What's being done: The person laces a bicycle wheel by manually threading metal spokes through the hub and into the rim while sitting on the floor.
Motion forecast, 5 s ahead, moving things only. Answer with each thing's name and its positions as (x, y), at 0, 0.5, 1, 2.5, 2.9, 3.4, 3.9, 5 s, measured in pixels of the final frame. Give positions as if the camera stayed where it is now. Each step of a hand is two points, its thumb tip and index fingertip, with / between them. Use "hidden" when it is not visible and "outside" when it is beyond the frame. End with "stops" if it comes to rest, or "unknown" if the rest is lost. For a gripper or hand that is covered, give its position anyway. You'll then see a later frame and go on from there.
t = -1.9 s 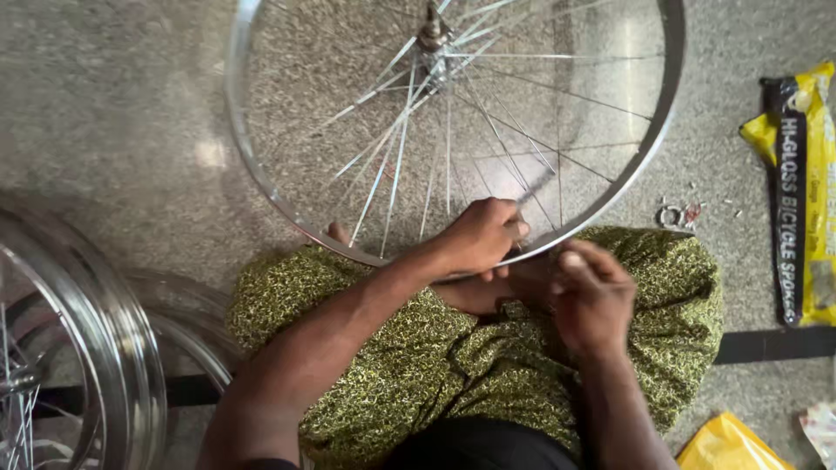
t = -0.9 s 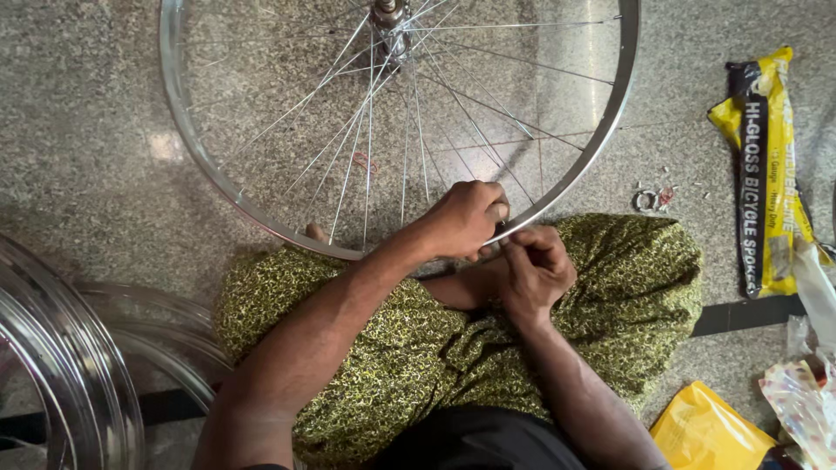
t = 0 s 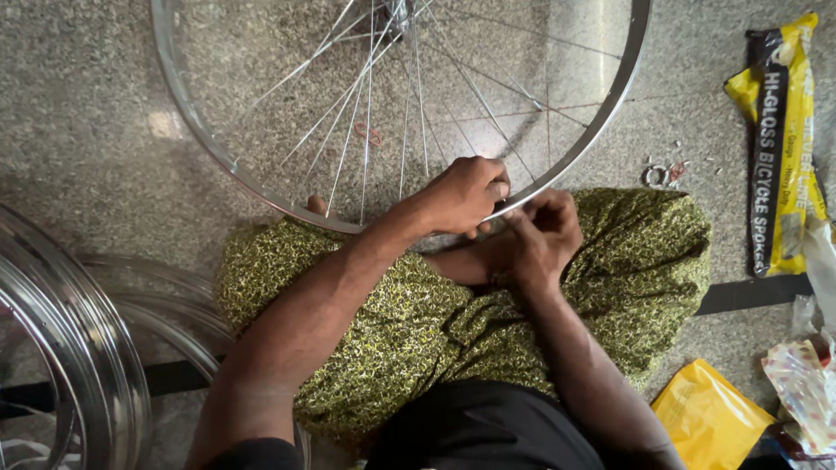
silver spoked bicycle wheel: (395, 18) (396, 55) (390, 34) (396, 16) (399, 16) (399, 10) stops
left hand: (505, 188)/(502, 200) (498, 202)/(494, 200) (495, 206)/(491, 204) (468, 152)/(453, 126) (477, 25)/(469, 12) (459, 60)/(436, 51) (449, 87)/(468, 112) (478, 119)/(471, 130)
right hand: (513, 211)/(533, 207) (500, 217)/(516, 215) (495, 226)/(508, 223) (588, 153)/(578, 143) (571, 151)/(569, 150) (559, 153)/(560, 151) stops

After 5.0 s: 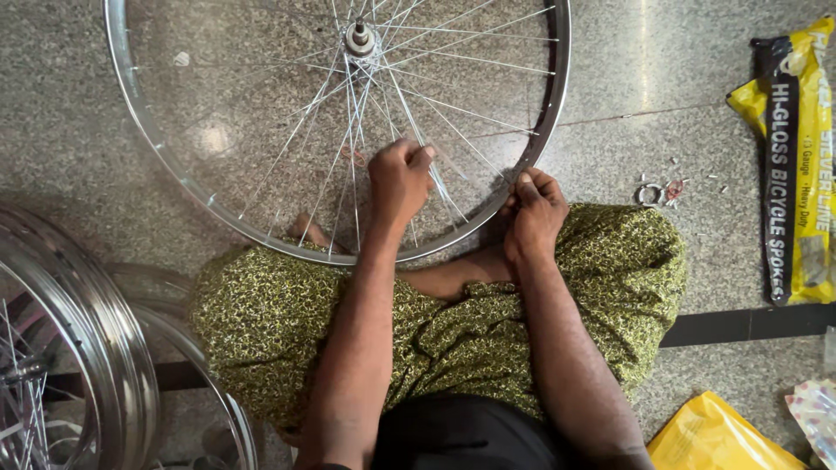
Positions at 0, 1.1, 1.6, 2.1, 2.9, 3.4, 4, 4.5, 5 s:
silver spoked bicycle wheel: (358, 52) (359, 38) (338, 49) (340, 51) (339, 51) (336, 51) (336, 52) (337, 56) (329, 45)
left hand: (434, 146)/(430, 155) (464, 188)/(454, 183) (463, 182)/(450, 182) (468, 182)/(453, 181) (467, 176)/(447, 178) (465, 196)/(458, 203) (466, 201)/(458, 204) (462, 203)/(460, 202) (455, 203)/(450, 207)
right hand: (522, 174)/(522, 172) (547, 198)/(546, 178) (476, 220)/(478, 217) (476, 212)/(478, 216) (477, 209)/(489, 207) (474, 211)/(486, 210) (472, 215)/(483, 210) (473, 218)/(484, 212) (536, 187)/(533, 169)

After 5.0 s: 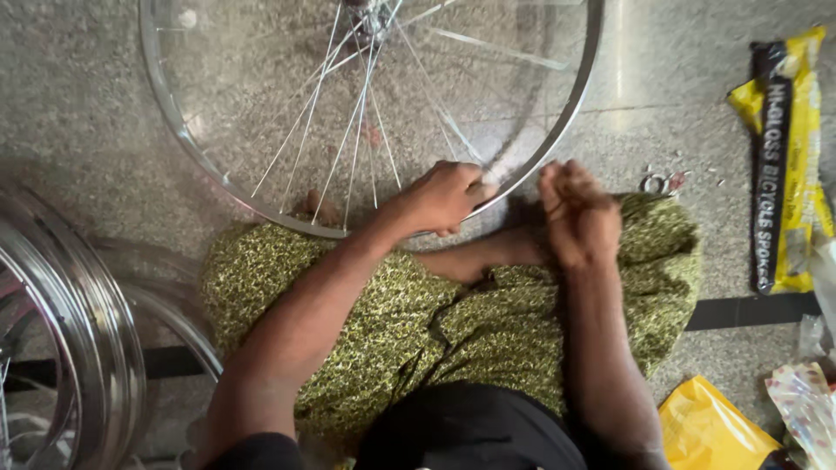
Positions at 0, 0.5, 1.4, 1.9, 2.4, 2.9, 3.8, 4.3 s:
silver spoked bicycle wheel: (370, 21) (370, 24) (393, 24) (409, 31) (373, 22) stops
left hand: (488, 193)/(480, 197) (468, 194)/(454, 207) (439, 211)/(442, 200) (468, 223)/(471, 220) (490, 175)/(483, 186) (491, 176)/(481, 185) (488, 179)/(483, 188) (486, 181)/(482, 187)
right hand: (567, 180)/(564, 162) (567, 181)/(563, 158) (559, 165)/(554, 161) (549, 182)/(549, 171) (502, 206)/(505, 204) (497, 202)/(503, 203) (490, 200)/(503, 195) (489, 194)/(501, 194)

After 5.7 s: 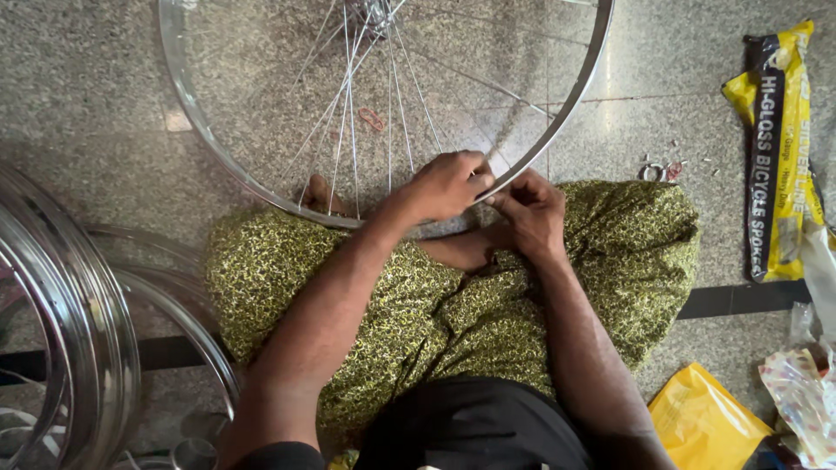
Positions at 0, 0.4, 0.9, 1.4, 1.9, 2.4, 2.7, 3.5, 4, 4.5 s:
silver spoked bicycle wheel: (375, 18) (378, 17) (382, 12) (413, 12) (412, 12) outside outside outside (409, 8) (422, 25)
left hand: (491, 177)/(482, 182) (492, 178)/(480, 187) (493, 183)/(482, 185) (477, 202)/(473, 204) (469, 202)/(456, 202) (479, 93)/(434, 61) (452, 97)/(434, 84) (434, 91)/(426, 70) (421, 150)/(408, 162) (429, 217)/(427, 207)
right hand: (490, 195)/(498, 188) (490, 199)/(499, 194) (679, 149)/(697, 130) (643, 175)/(646, 168) (675, 141)/(681, 139) (661, 100)/(662, 87) (641, 96)/(641, 94) (530, 138)/(526, 144) (542, 140)/(535, 149) (540, 138)/(542, 136)

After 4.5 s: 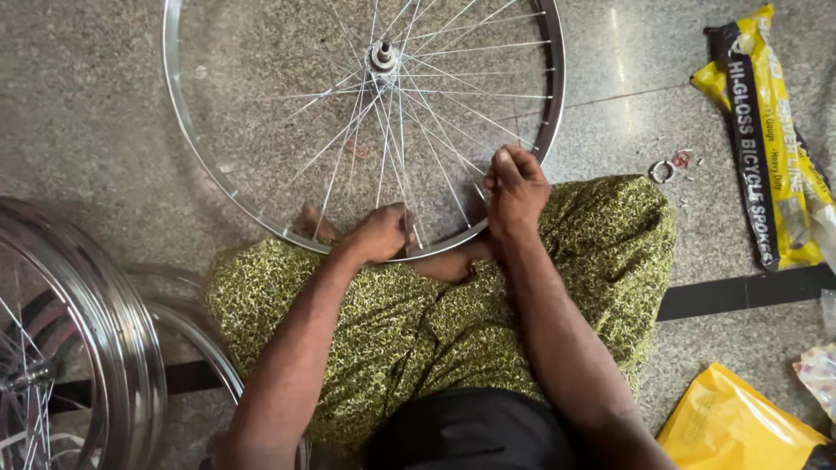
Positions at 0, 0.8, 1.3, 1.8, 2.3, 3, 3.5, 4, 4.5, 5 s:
silver spoked bicycle wheel: (381, 68) (353, 51) (354, 52) (354, 51) (346, 50) (345, 48) (350, 44) (352, 47) (347, 49) (339, 51)
left hand: (410, 236)/(408, 228) (477, 176)/(458, 163) (472, 175)/(458, 165) (472, 175)/(456, 164) (464, 196)/(463, 198) (466, 184)/(459, 194) (463, 192)/(459, 195) (461, 196)/(457, 202) (448, 184)/(446, 159) (462, 182)/(456, 189)
right hand: (499, 154)/(500, 152) (491, 202)/(497, 198) (481, 203)/(487, 204) (483, 204)/(492, 202) (470, 199)/(484, 199) (514, 183)/(510, 172) (542, 159)/(538, 146) (536, 157)/(534, 156) (511, 167)/(507, 166) (491, 197)/(488, 192)

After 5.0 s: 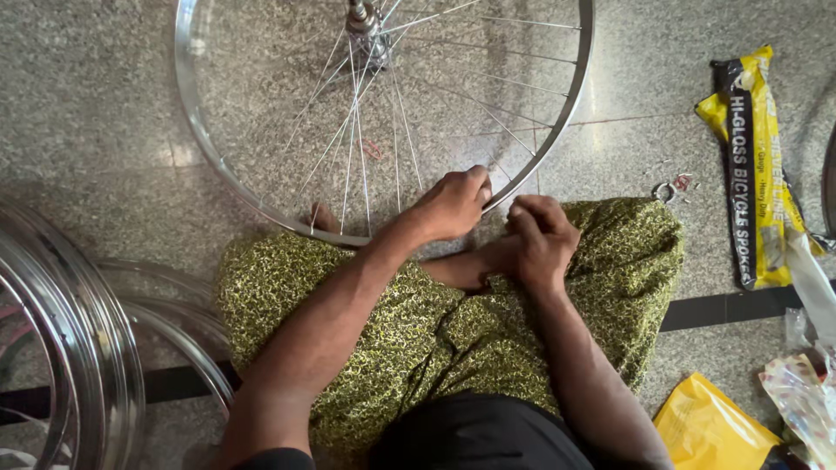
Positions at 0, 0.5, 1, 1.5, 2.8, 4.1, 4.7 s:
silver spoked bicycle wheel: (371, 44) (375, 43) (371, 43) (373, 46) (372, 43) (372, 37) (417, 27)
left hand: (488, 191)/(480, 197) (492, 190)/(480, 193) (491, 188)/(487, 195) (492, 191)/(483, 197) (484, 187)/(471, 198) (485, 183)/(482, 181) (482, 202)/(470, 205)
right hand: (518, 208)/(516, 203) (495, 212)/(500, 210) (499, 206)/(508, 205) (496, 209)/(505, 209) (485, 211)/(491, 203) (525, 184)/(530, 186) (505, 134)/(510, 110)

